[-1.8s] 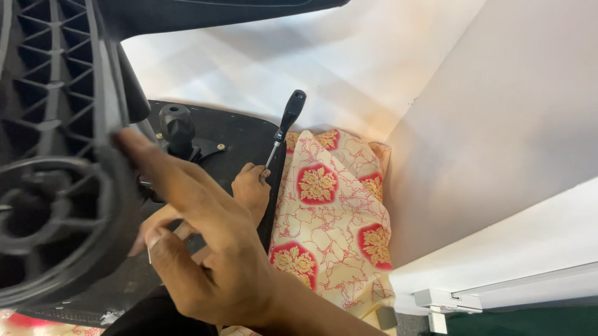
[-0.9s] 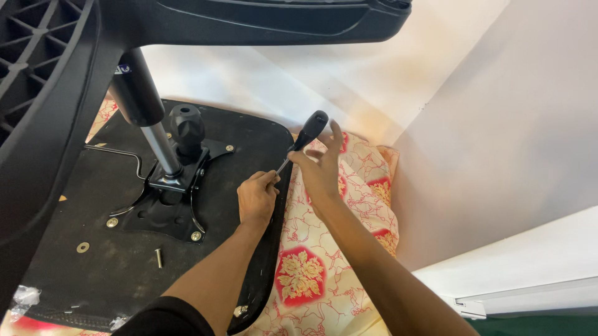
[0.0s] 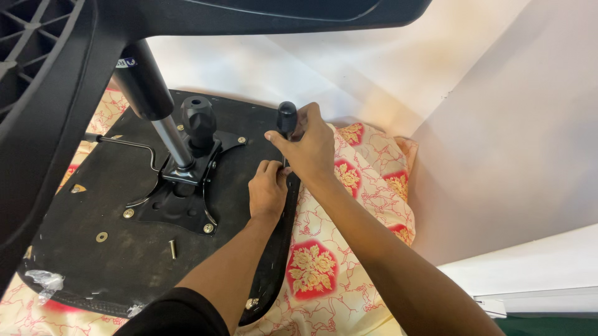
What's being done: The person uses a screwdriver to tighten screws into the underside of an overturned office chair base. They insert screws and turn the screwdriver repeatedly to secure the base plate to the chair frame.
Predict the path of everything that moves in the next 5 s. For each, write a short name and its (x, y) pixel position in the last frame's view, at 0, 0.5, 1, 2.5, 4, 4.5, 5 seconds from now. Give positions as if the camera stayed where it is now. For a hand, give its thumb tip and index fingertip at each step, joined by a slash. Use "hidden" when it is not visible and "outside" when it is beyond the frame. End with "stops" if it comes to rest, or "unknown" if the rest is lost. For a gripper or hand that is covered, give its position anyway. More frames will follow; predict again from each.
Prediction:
right hand: (267, 133)/(295, 122) (283, 131)/(286, 105) (266, 135)/(297, 115) (271, 135)/(293, 130) (275, 145)/(298, 136) (284, 147)/(285, 133) (282, 137)/(292, 127)

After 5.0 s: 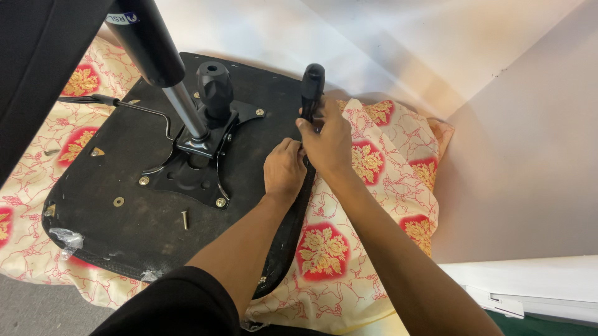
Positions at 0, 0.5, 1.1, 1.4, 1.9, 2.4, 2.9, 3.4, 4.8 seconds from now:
black-handled screwdriver: (310, 100) (319, 112) (308, 100) stops
right hand: (298, 119)/(309, 108) (300, 125)/(321, 115) (306, 116)/(315, 97) (298, 118)/(319, 107) (311, 112)/(319, 63) (308, 113)/(317, 71) (303, 111)/(311, 64) (299, 112)/(316, 67) (295, 111)/(314, 62)

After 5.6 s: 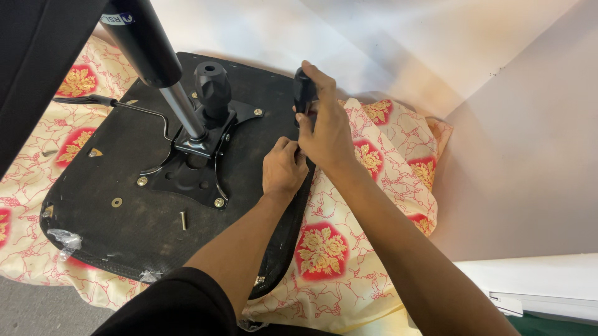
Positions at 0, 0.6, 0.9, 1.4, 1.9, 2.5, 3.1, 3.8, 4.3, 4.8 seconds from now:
right hand: (300, 115)/(308, 65) (289, 114)/(311, 66) (296, 118)/(308, 68) (288, 113)/(312, 60) (291, 114)/(307, 67) (290, 114)/(303, 67) (306, 111)/(326, 65) (294, 111)/(316, 66) (295, 113)/(315, 68) (304, 110)/(312, 55)

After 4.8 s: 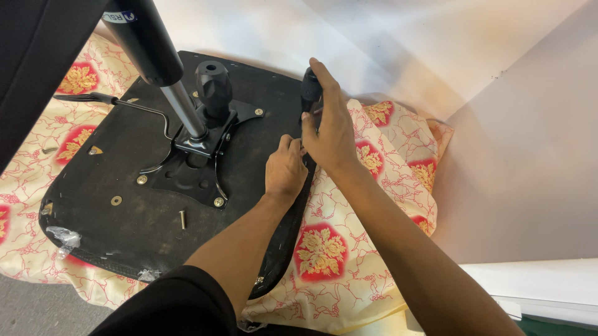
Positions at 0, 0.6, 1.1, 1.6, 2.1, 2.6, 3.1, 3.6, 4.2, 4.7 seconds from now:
right hand: (307, 112)/(317, 57) (300, 114)/(318, 64) (308, 112)/(322, 61) (299, 112)/(323, 65) (297, 115)/(316, 66) (304, 114)/(318, 68) (292, 114)/(312, 65) (300, 116)/(320, 67) (315, 120)/(317, 64) (290, 114)/(308, 65)

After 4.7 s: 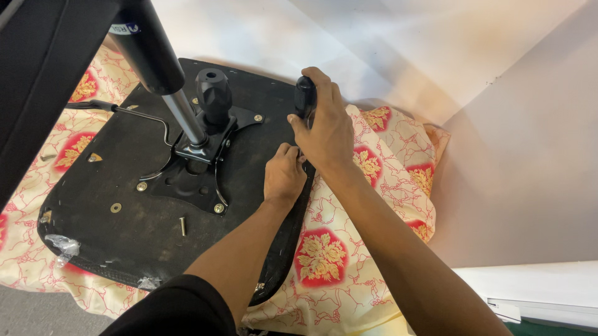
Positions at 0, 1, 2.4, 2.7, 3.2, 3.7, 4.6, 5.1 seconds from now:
black-handled screwdriver: (304, 105) (306, 106) (309, 110) (310, 109) (314, 108) (315, 111) (307, 105) (319, 107)
left hand: (300, 154)/(300, 155) (299, 157)/(299, 158) (302, 157)/(303, 148) (302, 153)/(300, 153) (309, 155)/(305, 147) (306, 153)/(308, 143) (300, 156)/(302, 154) (306, 151)/(303, 152)
right hand: (290, 119)/(307, 71) (294, 117)/(310, 72) (304, 122)/(313, 75) (295, 121)/(320, 81) (299, 118)/(323, 79) (305, 122)/(316, 74) (296, 118)/(317, 74) (298, 115)/(331, 79)

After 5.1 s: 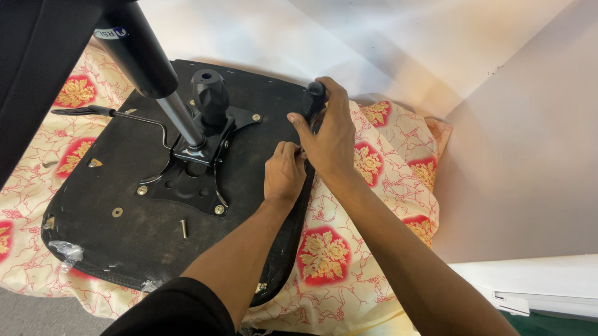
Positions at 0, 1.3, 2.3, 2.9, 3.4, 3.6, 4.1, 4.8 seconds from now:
right hand: (289, 115)/(322, 77) (287, 121)/(314, 93) (296, 124)/(302, 96) (288, 132)/(311, 110) (293, 126)/(325, 82) (306, 122)/(314, 74) (294, 123)/(319, 82) (291, 124)/(310, 78)

